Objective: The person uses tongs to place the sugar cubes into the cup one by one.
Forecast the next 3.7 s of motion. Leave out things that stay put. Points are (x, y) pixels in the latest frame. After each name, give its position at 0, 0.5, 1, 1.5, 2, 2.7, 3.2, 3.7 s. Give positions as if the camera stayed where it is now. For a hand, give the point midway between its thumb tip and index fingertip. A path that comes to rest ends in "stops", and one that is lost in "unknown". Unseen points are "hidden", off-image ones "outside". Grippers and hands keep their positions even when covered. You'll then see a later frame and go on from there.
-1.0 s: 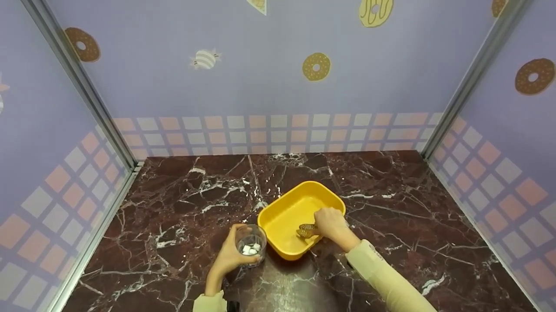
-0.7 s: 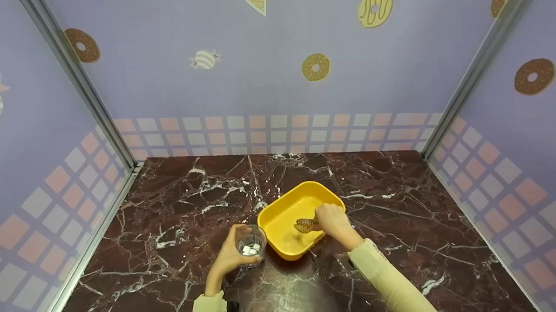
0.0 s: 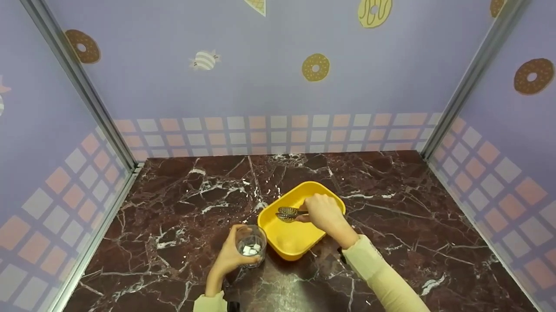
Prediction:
metal tongs with perforated tips: (298, 214) (276, 221) (266, 231) (270, 230) (285, 226) (337, 218) (362, 222) (365, 241)
white sugar cube: (286, 215) (262, 221) (252, 233) hidden hidden hidden hidden hidden
right hand: (297, 214) (275, 220) (266, 231) (270, 231) (282, 225) (335, 216) (358, 220) (368, 232)

